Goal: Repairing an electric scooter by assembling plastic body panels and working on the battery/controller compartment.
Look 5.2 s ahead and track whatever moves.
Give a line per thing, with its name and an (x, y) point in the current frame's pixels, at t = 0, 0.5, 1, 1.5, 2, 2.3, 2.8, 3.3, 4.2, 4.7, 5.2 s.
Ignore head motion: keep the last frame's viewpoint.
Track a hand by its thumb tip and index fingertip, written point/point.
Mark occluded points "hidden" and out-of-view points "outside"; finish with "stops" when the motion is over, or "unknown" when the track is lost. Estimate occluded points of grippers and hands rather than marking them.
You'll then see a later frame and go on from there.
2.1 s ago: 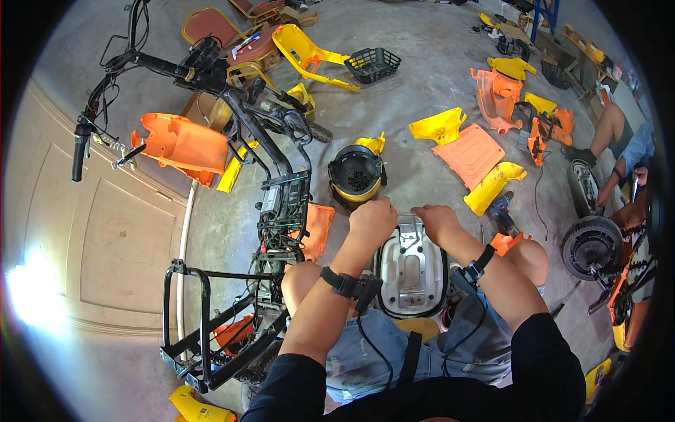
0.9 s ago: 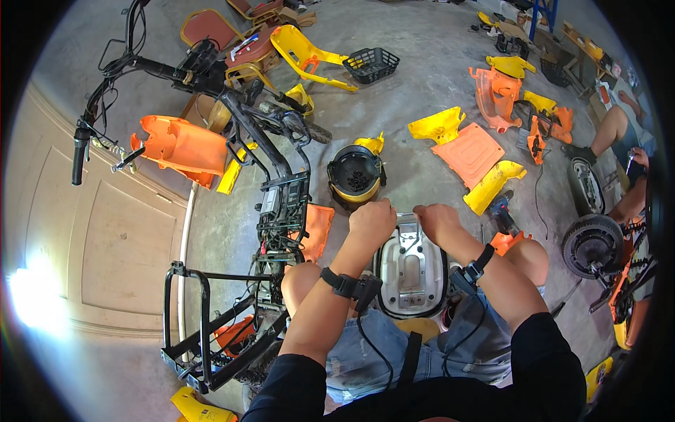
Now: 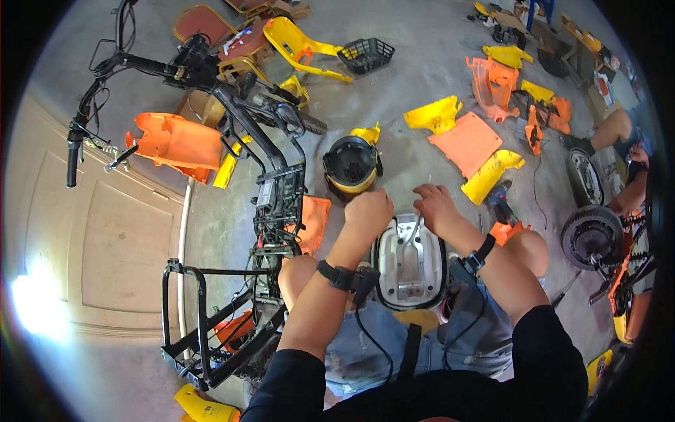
metal T-handle socket wrench: (416, 225) (426, 229) (455, 204) (438, 195) (444, 193) (446, 195) (443, 195) (445, 195) (442, 196) (450, 192) (468, 182)
left hand: (390, 199)/(381, 202) (391, 200)/(382, 203) (389, 245)/(380, 243) (404, 232)/(405, 239) (414, 229)/(416, 236) (416, 228)/(417, 234) (415, 229)/(416, 236) (415, 232)/(416, 239) (419, 238)/(419, 243) (416, 245)/(416, 249) (396, 255)/(392, 255)
right hand: (422, 210)/(418, 207) (442, 228)/(441, 229) (444, 206)/(445, 206) (427, 199)/(427, 195) (433, 200)/(431, 196) (434, 194)/(432, 193) (433, 202)/(431, 196) (434, 203)/(432, 197) (432, 206)/(431, 200) (439, 193)/(437, 193) (462, 182)/(462, 185)

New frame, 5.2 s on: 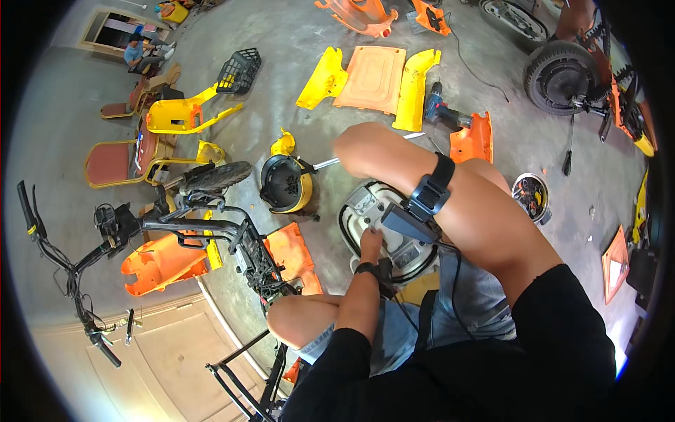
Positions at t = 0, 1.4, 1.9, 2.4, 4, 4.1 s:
metal T-handle socket wrench: (359, 154) (341, 124) (316, 148) (305, 195) (288, 198) (288, 199)
left hand: (380, 228)/(377, 229) (249, 173)/(257, 181) (230, 209)/(240, 212) (235, 212)/(239, 216) (206, 230)/(205, 224) (207, 230)/(206, 223)
right hand: (351, 161)/(355, 161) (333, 130)/(348, 129) (333, 103)/(330, 130) (314, 158)/(318, 171) (319, 159)/(320, 173) (320, 160)/(320, 173)

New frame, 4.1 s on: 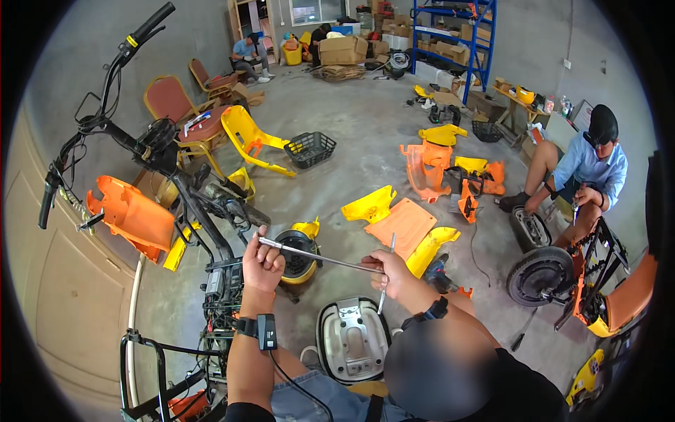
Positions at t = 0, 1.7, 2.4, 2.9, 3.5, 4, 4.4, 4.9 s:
metal T-handle socket wrench: (337, 263) (352, 250) (376, 233) (362, 238) (367, 250) (362, 254) (374, 262) (366, 254)
small chrome socket: (269, 243) (288, 239) (316, 233) (300, 229) (283, 242) (284, 246) (308, 251) (298, 250)
left hand: (253, 234)/(261, 230) (273, 238)/(286, 234) (305, 230)/(318, 227) (287, 225)/(304, 223) (277, 237)/(286, 236) (275, 238)/(283, 239) (279, 241)/(285, 243) (285, 241)/(292, 246)
right hand: (373, 253)/(366, 262) (397, 235)/(392, 239) (446, 208)/(435, 206) (412, 227)/(405, 232) (408, 224)/(396, 237) (405, 224)/(397, 238) (398, 242)/(395, 254) (408, 228)/(402, 241)

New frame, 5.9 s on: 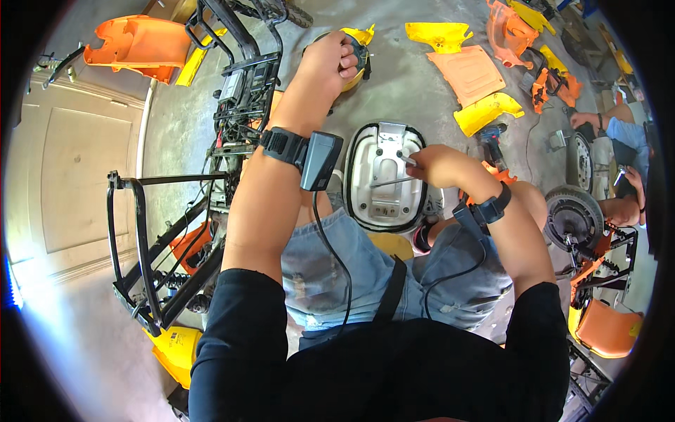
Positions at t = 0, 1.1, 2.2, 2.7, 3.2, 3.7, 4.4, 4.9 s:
metal T-handle socket wrench: (403, 178) (402, 194) (395, 195) (399, 196) (398, 199) (393, 197) (411, 175) (434, 128)
left hand: (345, 34)/(346, 41) (349, 37)/(348, 42) (361, 40)/(361, 46) (355, 35)/(355, 41) (356, 36)/(355, 43) (359, 40)/(359, 46) (369, 51)/(377, 52) (421, 111)/(405, 102)
right hand: (408, 169)/(419, 167) (418, 191)/(427, 193) (410, 196)/(410, 196) (413, 195)/(415, 196) (415, 200)/(416, 199) (410, 203)/(412, 203) (419, 155)/(429, 165) (434, 110)/(423, 124)

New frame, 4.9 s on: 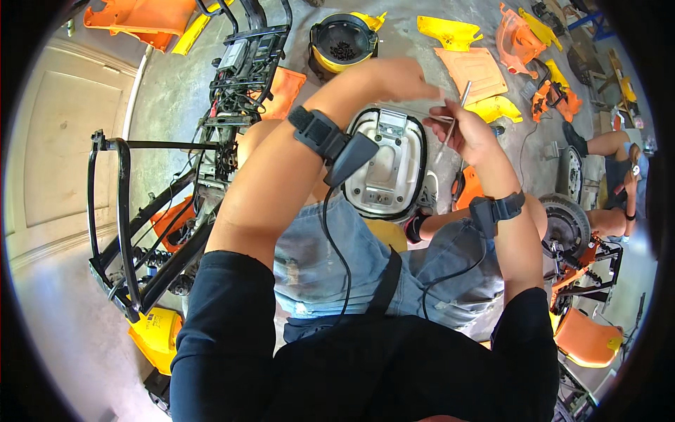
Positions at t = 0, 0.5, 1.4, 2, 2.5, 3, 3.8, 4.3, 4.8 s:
metal T-handle socket wrench: (443, 119) (413, 52) (387, 11) hidden hidden hidden hidden hidden hidden
silver metal hinge bracket: (391, 123) (391, 123) (449, 119) (451, 166) hidden hidden hidden hidden hidden
left hand: (436, 100)/(418, 89) (416, 51)/(402, 60) (389, 28)/(381, 37) (379, 39)/(379, 43) (380, 36)/(383, 38) (378, 31)/(381, 29) (383, 33)/(382, 28) (384, 36)/(384, 33) (377, 36)/(379, 33)
right hand: (445, 101)/(432, 113) (454, 63)/(444, 64) (444, 131)/(440, 130) (449, 175)/(447, 173) (446, 137)/(449, 136) (391, 111)/(395, 111) (385, 108)/(393, 111) (391, 115)/(399, 119) (393, 118)/(403, 124)

